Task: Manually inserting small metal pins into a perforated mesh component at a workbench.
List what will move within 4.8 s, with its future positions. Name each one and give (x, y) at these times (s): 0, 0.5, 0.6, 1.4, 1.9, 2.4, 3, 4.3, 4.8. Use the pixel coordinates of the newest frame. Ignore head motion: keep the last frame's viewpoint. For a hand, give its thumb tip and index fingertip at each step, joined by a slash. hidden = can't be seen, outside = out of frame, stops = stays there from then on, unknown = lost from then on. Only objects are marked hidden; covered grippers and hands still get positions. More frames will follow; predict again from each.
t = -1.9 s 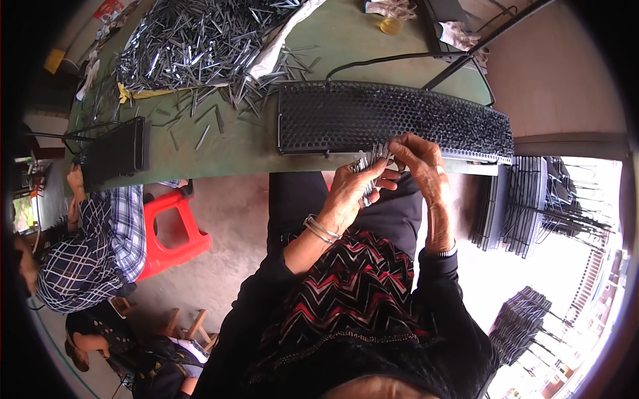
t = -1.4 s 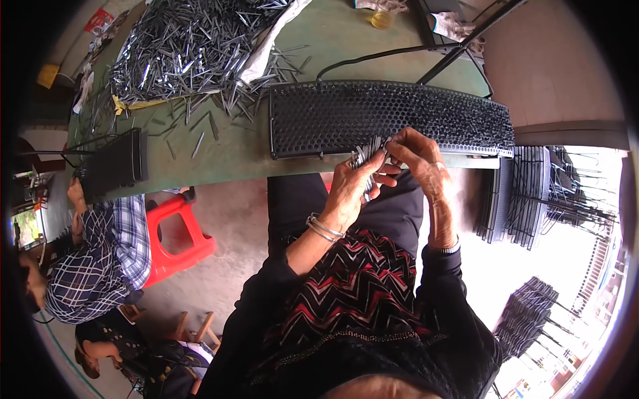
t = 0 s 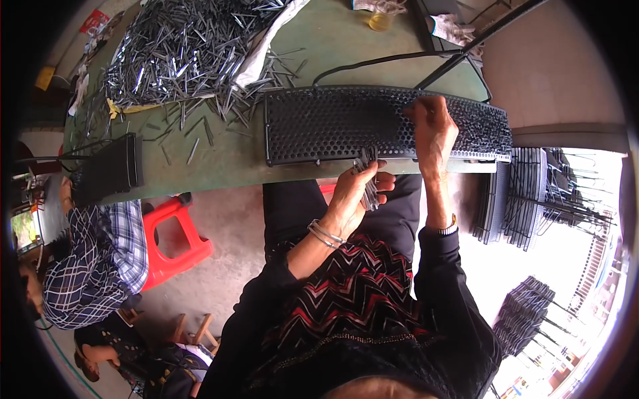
left hand: (374, 162)/(383, 164) (376, 159)/(384, 167) (377, 160)/(385, 168) (387, 162)/(390, 164) (376, 156)/(387, 157) (376, 156)/(390, 164) (394, 177)/(400, 183) (377, 156)/(389, 164) (378, 159)/(387, 169)
right hand: (420, 103)/(421, 103) (405, 111)/(408, 102) (395, 131)/(394, 124) (398, 154)/(395, 151) (430, 113)/(427, 108) (413, 117)/(413, 109) (397, 163)/(395, 162) (414, 103)/(413, 101) (399, 103)/(400, 101)

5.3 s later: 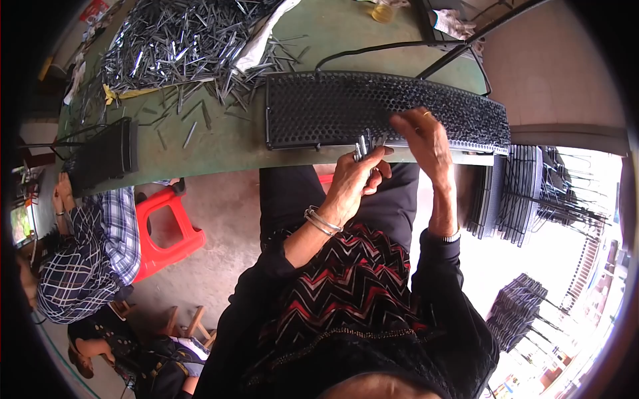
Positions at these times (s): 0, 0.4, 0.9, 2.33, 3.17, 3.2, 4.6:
bunch of small metal pins: (364, 153) (373, 155) (373, 167) (373, 173) (373, 175) (373, 175) (378, 181)
left hand: (382, 149)/(389, 156) (390, 152)/(395, 164) (383, 145)/(394, 149) (386, 155)/(398, 157) (386, 158)/(398, 160) (386, 158)/(398, 161) (397, 176)/(408, 176)
right hand: (399, 118)/(398, 112) (396, 149)/(395, 147) (429, 102)/(427, 101) (407, 99)/(409, 95) (408, 98)/(409, 89) (409, 98)/(409, 89) (408, 151)/(405, 152)

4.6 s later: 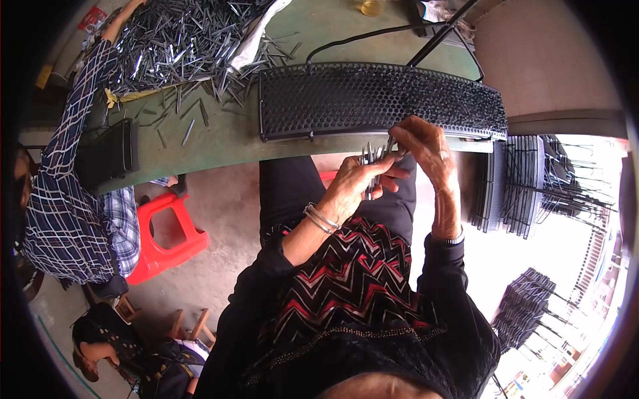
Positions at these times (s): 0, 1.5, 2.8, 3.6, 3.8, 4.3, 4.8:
bunch of small metal pins: (370, 165) (367, 155) (359, 150) (363, 153) stops
left hand: (389, 158)/(400, 159) (375, 135)/(384, 142) (368, 131)/(378, 138) (376, 140)/(387, 150) (377, 141)/(389, 151) (380, 146)/(389, 150) (384, 147)/(391, 154)
right hand: (398, 133)/(397, 135) (414, 94)/(413, 87) (425, 102)/(426, 98) (415, 101)/(414, 97) (413, 97)/(413, 94) (412, 98)/(413, 95) (397, 127)/(396, 121)

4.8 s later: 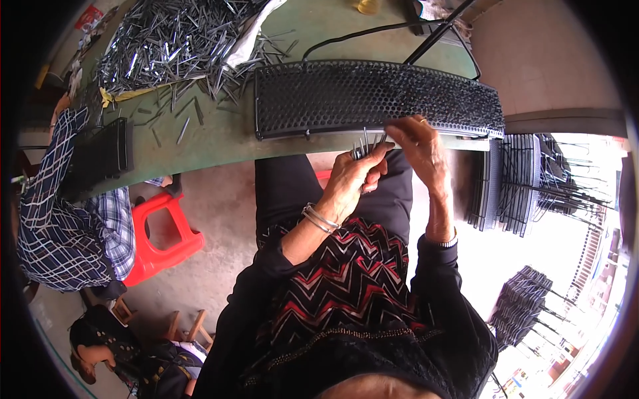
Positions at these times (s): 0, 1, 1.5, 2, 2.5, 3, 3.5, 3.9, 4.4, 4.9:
bunch of small metal pins: (363, 154) (357, 152) (352, 150) (353, 141) (350, 144) (352, 145) (359, 144) (364, 153) (353, 153) (351, 145)
left hand: (383, 147)/(391, 154) (365, 130)/(374, 138) (360, 127)/(373, 137) (364, 129)/(370, 144) (362, 130)/(375, 141) (372, 136)/(380, 144) (376, 141)/(385, 143) (367, 125)/(382, 132) (360, 129)/(371, 138) (367, 131)/(378, 142)
right hand: (396, 127)/(396, 121) (401, 74)/(401, 71) (389, 70)/(391, 68) (380, 72)/(384, 69) (383, 73)/(389, 73) (375, 126)/(374, 124) (385, 120)/(382, 122) (410, 85)/(407, 82) (406, 84)/(406, 79) (405, 83)/(403, 79)

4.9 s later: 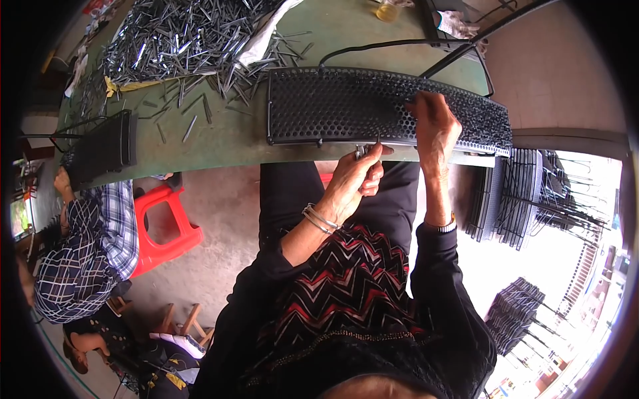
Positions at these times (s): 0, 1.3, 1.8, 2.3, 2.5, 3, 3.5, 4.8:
bunch of small metal pins: (362, 158) (365, 161) (369, 164) (372, 166) (374, 166) (379, 171) (371, 172) (370, 155)
left hand: (380, 145)/(390, 156) (380, 151)/(391, 162) (385, 153)/(394, 159) (386, 153)/(397, 161) (389, 154)/(401, 163) (398, 170)/(407, 178) (383, 145)/(398, 162) (387, 149)/(391, 161)
right hand: (421, 98)/(419, 94) (402, 96)/(405, 89) (403, 141)/(400, 137) (420, 107)/(421, 102) (417, 112)/(418, 103) (399, 157)/(396, 159) (415, 152)/(413, 144) (437, 123)/(434, 120)

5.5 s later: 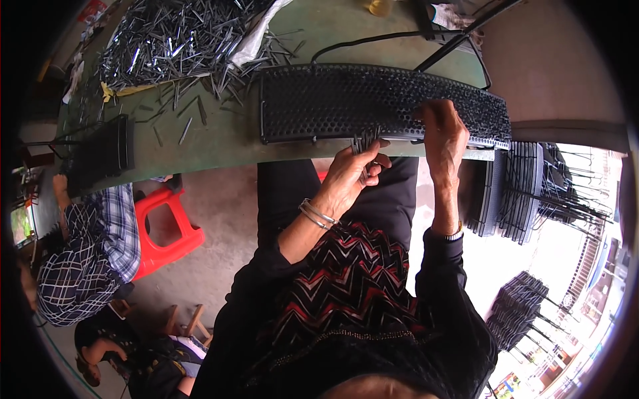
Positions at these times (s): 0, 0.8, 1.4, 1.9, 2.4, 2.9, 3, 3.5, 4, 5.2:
bunch of small metal pins: (364, 150) (365, 153) (373, 161) (373, 158) (369, 157) (367, 159) (367, 159) (365, 161) (370, 163) (367, 171)
left hand: (377, 141)/(386, 147) (380, 149)/(387, 156) (387, 157)/(389, 173) (387, 153)/(392, 164) (384, 155)/(391, 165) (384, 156)/(391, 165) (384, 156)/(390, 165) (380, 153)/(386, 161) (388, 163)/(392, 171) (377, 155)/(390, 162)
right hand: (431, 109)/(428, 107) (413, 113)/(417, 104) (401, 150)/(400, 151) (437, 119)/(438, 117) (430, 111)/(432, 107) (416, 115)/(419, 108) (411, 126)/(414, 119) (399, 165)/(402, 153) (400, 159)/(399, 159) (437, 120)/(438, 117)

